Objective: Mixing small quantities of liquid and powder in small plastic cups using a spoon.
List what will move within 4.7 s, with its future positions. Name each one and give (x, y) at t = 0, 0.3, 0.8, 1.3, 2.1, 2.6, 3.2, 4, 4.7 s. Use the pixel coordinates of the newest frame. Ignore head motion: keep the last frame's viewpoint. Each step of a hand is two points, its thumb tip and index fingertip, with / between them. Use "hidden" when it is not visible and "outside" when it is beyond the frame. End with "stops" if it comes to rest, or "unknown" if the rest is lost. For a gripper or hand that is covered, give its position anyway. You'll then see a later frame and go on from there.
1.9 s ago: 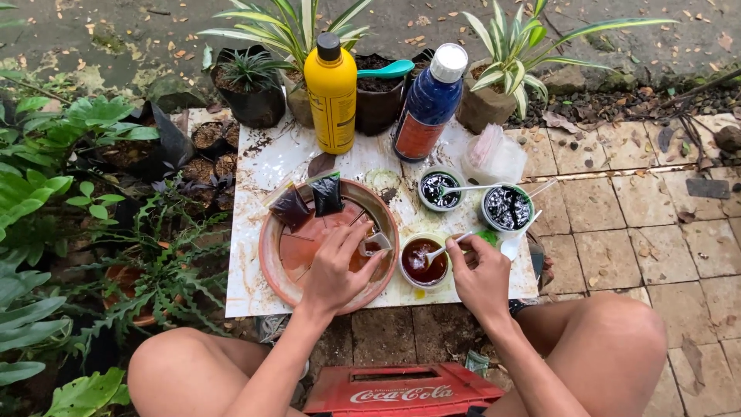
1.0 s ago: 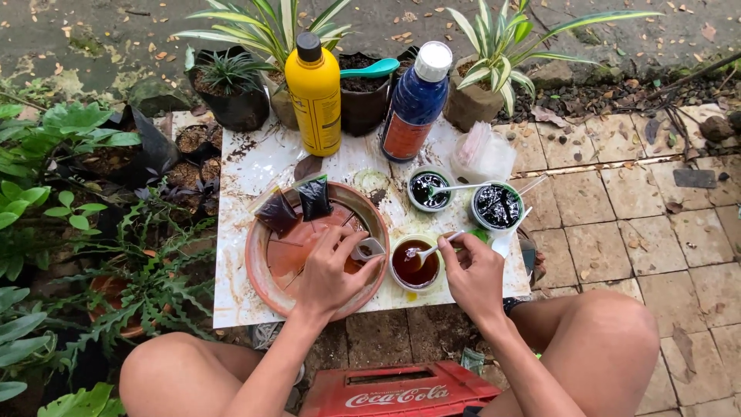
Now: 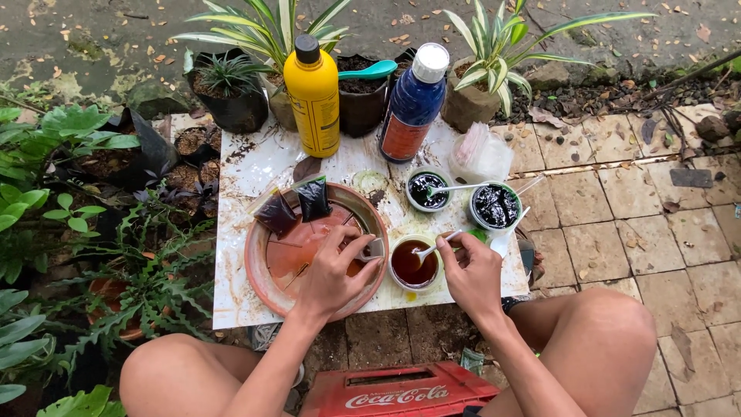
white plastic spoon: (435, 246) (435, 246) (433, 245) (433, 245) (443, 243) (445, 234) (410, 237) (445, 231) (432, 246)
left hand: (380, 259)/(373, 242) (383, 260)/(373, 237) (383, 260)/(372, 228) (371, 254)/(364, 218) (371, 258)/(364, 220) (373, 260)/(368, 220) (375, 261)/(371, 222) (369, 255)/(361, 217) (368, 253)/(357, 217)
right hand: (441, 240)/(439, 241) (440, 240)/(438, 241) (438, 242)/(435, 241) (439, 240)/(436, 240) (464, 230)/(457, 230) (473, 225)/(464, 224) (431, 234)/(422, 231) (473, 227)/(467, 223) (448, 237)/(442, 240)

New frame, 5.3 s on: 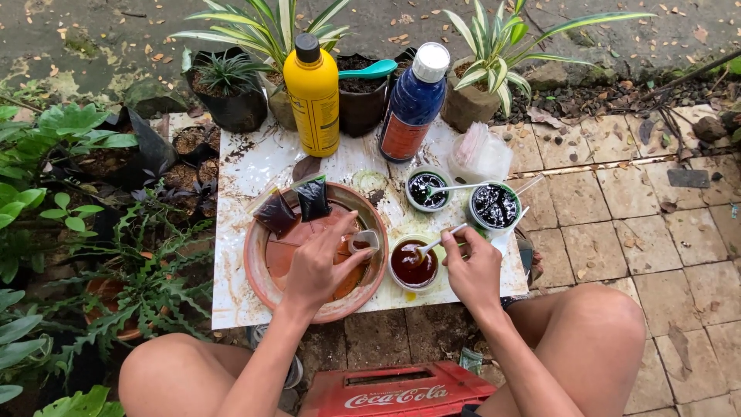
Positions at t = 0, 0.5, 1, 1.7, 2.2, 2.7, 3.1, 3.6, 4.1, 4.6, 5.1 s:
white plastic spoon: (435, 242) (446, 236) (426, 228) (445, 224) (436, 246) (438, 245) (439, 244) (445, 235) (413, 234) (440, 224) (447, 237)
right hand: (448, 236)/(442, 239) (472, 227)/(464, 227) (451, 225)/(443, 223) (472, 225)/(465, 219) (454, 237)/(448, 239) (449, 238)/(443, 241) (455, 234)/(448, 238) (471, 227)/(464, 226) (435, 233)/(428, 230) (468, 227)/(460, 220) (467, 229)/(461, 232)

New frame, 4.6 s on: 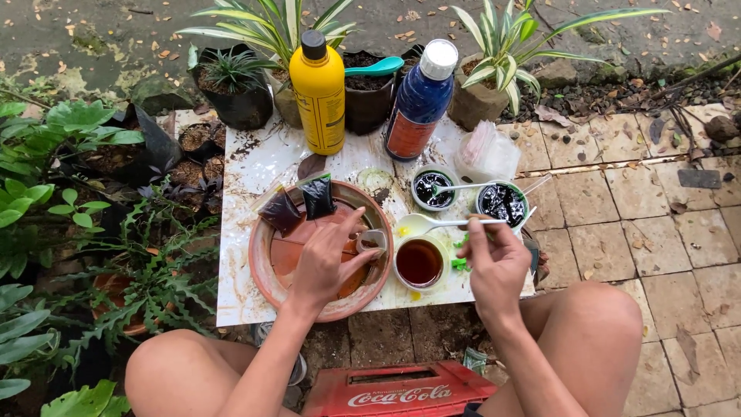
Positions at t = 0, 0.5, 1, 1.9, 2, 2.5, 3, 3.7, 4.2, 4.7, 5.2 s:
white plastic spoon: (447, 224) (454, 237) (436, 247) (449, 242) (450, 239) (441, 231) (413, 236) (455, 226) (451, 230) (442, 245) (435, 251)
left hand: (374, 253)/(362, 212) (372, 248)/(363, 211) (371, 250)/(363, 214) (376, 256)/(361, 212) (376, 256)/(361, 212) (380, 258)/(368, 213) (377, 255)/(364, 210) (363, 239)/(357, 203) (361, 240)/(359, 208) (369, 249)/(359, 212) (374, 252)/(360, 211)
right hand: (475, 227)/(466, 220) (474, 229)/(468, 232) (453, 238)/(448, 240) (472, 231)/(464, 231) (478, 230)/(467, 230) (467, 224)/(458, 221) (435, 239)/(427, 235) (479, 227)/(473, 220) (473, 225)/(467, 223) (459, 237)/(453, 239) (446, 241)/(440, 248)

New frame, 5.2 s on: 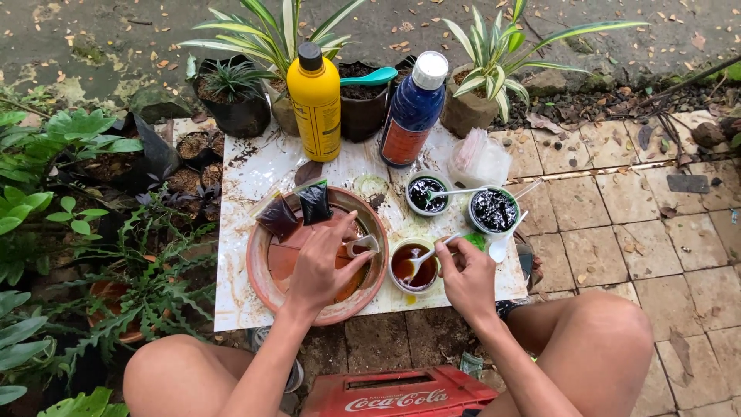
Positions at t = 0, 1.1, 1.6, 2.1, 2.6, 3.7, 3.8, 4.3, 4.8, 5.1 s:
white plastic spoon: (430, 254) (429, 248) (437, 247) (435, 252) (437, 246) (447, 237) (444, 235) (414, 237) (437, 229) (458, 231)
right hand: (439, 244)/(435, 251) (436, 248)/(431, 249) (450, 242)/(446, 244) (442, 247)/(438, 252) (447, 243)/(443, 242) (476, 231)/(469, 230) (472, 230)/(464, 230) (434, 243)/(429, 233) (463, 235)/(459, 223) (480, 229)/(474, 234)

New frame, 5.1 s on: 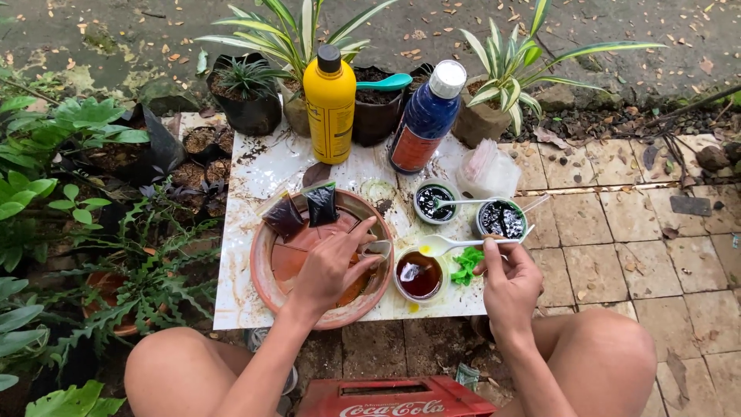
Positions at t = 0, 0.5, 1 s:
white plastic spoon: (467, 242) (441, 261) (445, 257)
right hand: (489, 241)/(482, 246) (457, 253)/(450, 258) (455, 253)/(447, 258)

